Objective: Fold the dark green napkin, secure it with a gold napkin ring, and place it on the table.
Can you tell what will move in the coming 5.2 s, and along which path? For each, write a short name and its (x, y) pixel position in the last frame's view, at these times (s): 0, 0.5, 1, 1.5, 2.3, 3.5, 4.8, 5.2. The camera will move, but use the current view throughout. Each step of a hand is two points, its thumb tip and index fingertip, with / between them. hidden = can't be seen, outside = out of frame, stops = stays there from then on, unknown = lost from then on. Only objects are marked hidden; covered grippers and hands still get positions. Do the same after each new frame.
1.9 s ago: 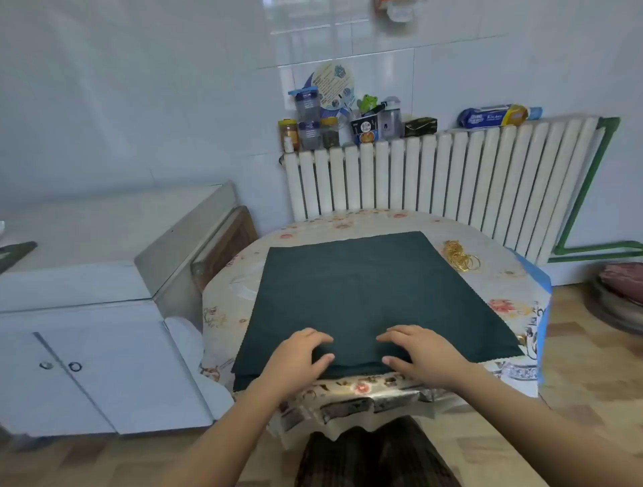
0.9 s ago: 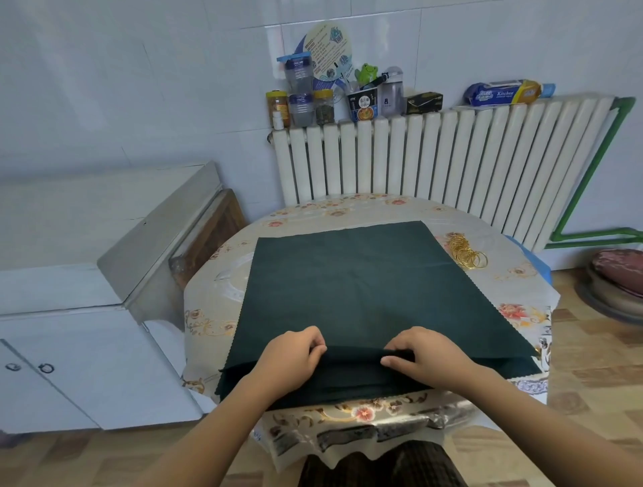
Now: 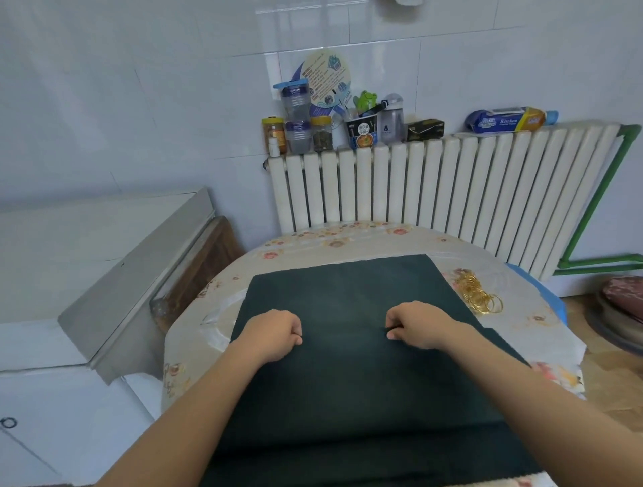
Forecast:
dark green napkin: (357, 356) (342, 333) (338, 330) (351, 325) (352, 321) (354, 323) (354, 329) (354, 330)
left hand: (300, 334)/(300, 338) (298, 288)/(297, 291) (296, 284)/(296, 287) (329, 303)/(327, 285) (364, 339)/(354, 312) (269, 313)/(274, 311) (293, 338)/(297, 321) (299, 350)/(300, 327)
right hand: (385, 330)/(388, 330) (359, 280)/(361, 281) (360, 295)/(362, 291) (384, 279)/(387, 277) (396, 322)/(403, 303) (319, 351)/(318, 349) (337, 346)/(340, 344) (337, 351)/(335, 349)

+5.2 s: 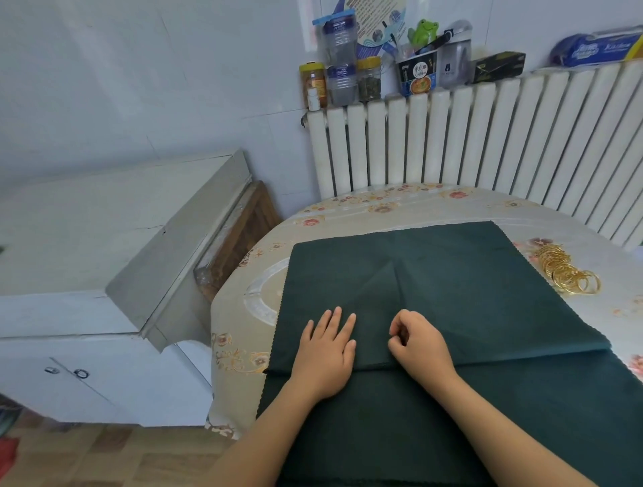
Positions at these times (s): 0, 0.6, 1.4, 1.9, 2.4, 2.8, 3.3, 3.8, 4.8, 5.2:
left hand: (352, 335)/(352, 308) (387, 304)/(381, 281) (395, 291)/(390, 269) (393, 287)/(389, 265) (401, 285)/(390, 266) (414, 292)/(389, 267) (415, 293)/(391, 268) (379, 353)/(378, 353) (397, 303)/(399, 300) (393, 285)/(387, 266)
right hand: (397, 338)/(395, 337) (408, 355)/(407, 349) (480, 264)/(467, 245) (493, 250)/(493, 250) (439, 317)/(434, 311) (419, 339)/(418, 336) (411, 365)/(406, 356) (411, 363)/(415, 363) (410, 359)/(421, 356) (411, 367)/(406, 349)

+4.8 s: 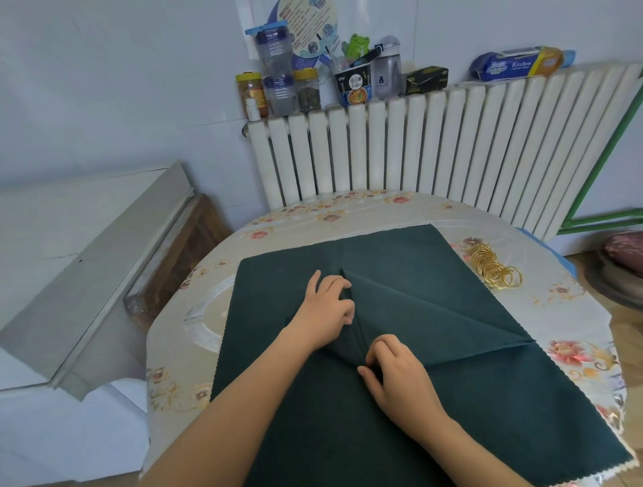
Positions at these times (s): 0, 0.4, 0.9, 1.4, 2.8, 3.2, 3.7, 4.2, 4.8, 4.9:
dark green napkin: (367, 321) (372, 319) (373, 320) (375, 316) (374, 333) (359, 329) (353, 324) (355, 326) (358, 323) (353, 326)
left hand: (346, 313)/(349, 309) (343, 294)/(336, 276) (343, 295)/(338, 278) (357, 345)/(375, 334) (382, 377)/(374, 380) (380, 364)/(368, 360) (374, 362)/(377, 344) (372, 359)/(376, 345) (352, 358)/(371, 354) (355, 363)/(373, 361)
right hand: (359, 369)/(370, 365) (361, 376)/(356, 359) (363, 370)/(358, 360) (368, 372)/(361, 365) (444, 328)/(446, 323) (369, 297)/(368, 293) (363, 308)/(361, 277) (369, 303)/(369, 283) (359, 404)/(358, 395) (365, 404)/(365, 398)

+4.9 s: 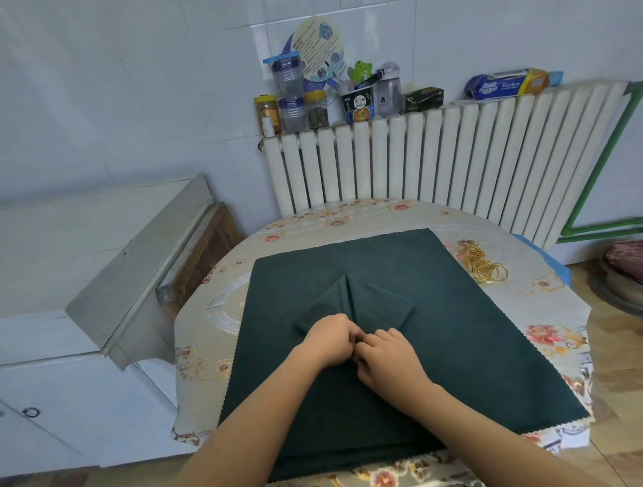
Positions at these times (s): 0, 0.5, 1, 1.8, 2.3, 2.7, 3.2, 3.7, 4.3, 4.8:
dark green napkin: (354, 311) (369, 355) (369, 363) (365, 352) (369, 350) (371, 356) (370, 364) (366, 365) stops
left hand: (354, 343)/(371, 342) (403, 373)/(401, 363) (380, 417)/(387, 381) (352, 349)/(335, 358) (350, 339)/(345, 328) (391, 348)/(406, 332) (400, 344)/(404, 339) (379, 365)/(394, 348) (384, 370)/(382, 362) (383, 372)/(383, 343)
right hand: (363, 379)/(363, 373) (433, 387)/(426, 390) (419, 388)/(423, 392) (414, 377)/(419, 378) (411, 388)/(416, 383) (408, 364)/(408, 366) (412, 387)/(421, 382) (418, 385)/(422, 382) (393, 369)/(408, 372) (395, 370)/(404, 358)

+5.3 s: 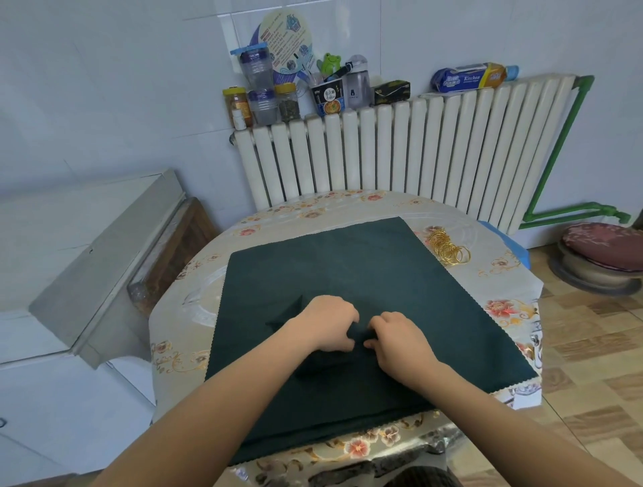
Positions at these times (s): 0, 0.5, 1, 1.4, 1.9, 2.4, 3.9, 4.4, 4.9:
dark green napkin: (337, 336) (336, 365) (321, 355) (322, 353) (328, 362) (328, 338) (369, 258) (351, 293) (334, 309)
gold leaf napkin ring: hidden hidden hidden hidden hidden hidden (458, 257) (392, 295) (359, 312)
left hand: (352, 333)/(343, 327) (316, 365)/(311, 356) (309, 361)/(293, 343) (310, 356)/(316, 320) (325, 367)/(325, 351) (337, 349)/(331, 340) (380, 254)/(377, 248) (366, 296)/(368, 288) (352, 316)/(359, 310)
right hand: (363, 331)/(368, 325) (359, 360)/(361, 351) (360, 346)/(361, 347) (360, 357)/(359, 351) (364, 374)/(362, 358) (362, 356)/(366, 343) (441, 261)/(458, 249) (376, 315)/(390, 292) (340, 329)/(361, 306)

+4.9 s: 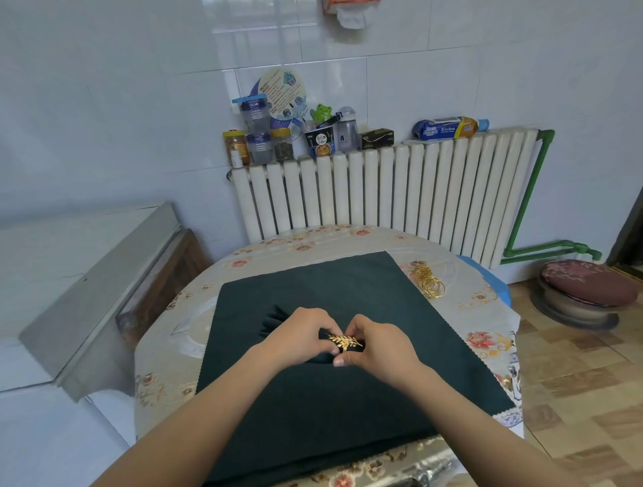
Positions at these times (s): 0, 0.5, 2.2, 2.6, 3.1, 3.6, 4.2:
dark green napkin: (321, 339) (323, 372) (256, 248) (254, 239) stops
gold leaf napkin ring: (345, 342) (331, 379) (256, 250) stops
left hand: (338, 347)/(346, 341) (295, 357)/(295, 338) (244, 243)/(246, 252) (252, 245)/(248, 248) (276, 299)/(278, 297) (307, 432)/(305, 413) (301, 432)/(308, 425)
right hand: (327, 360)/(347, 337) (319, 355)/(332, 361) (261, 242)/(261, 244) (277, 249)/(274, 243) (306, 293)/(296, 283) (361, 409)/(351, 395) (374, 432)/(365, 424)

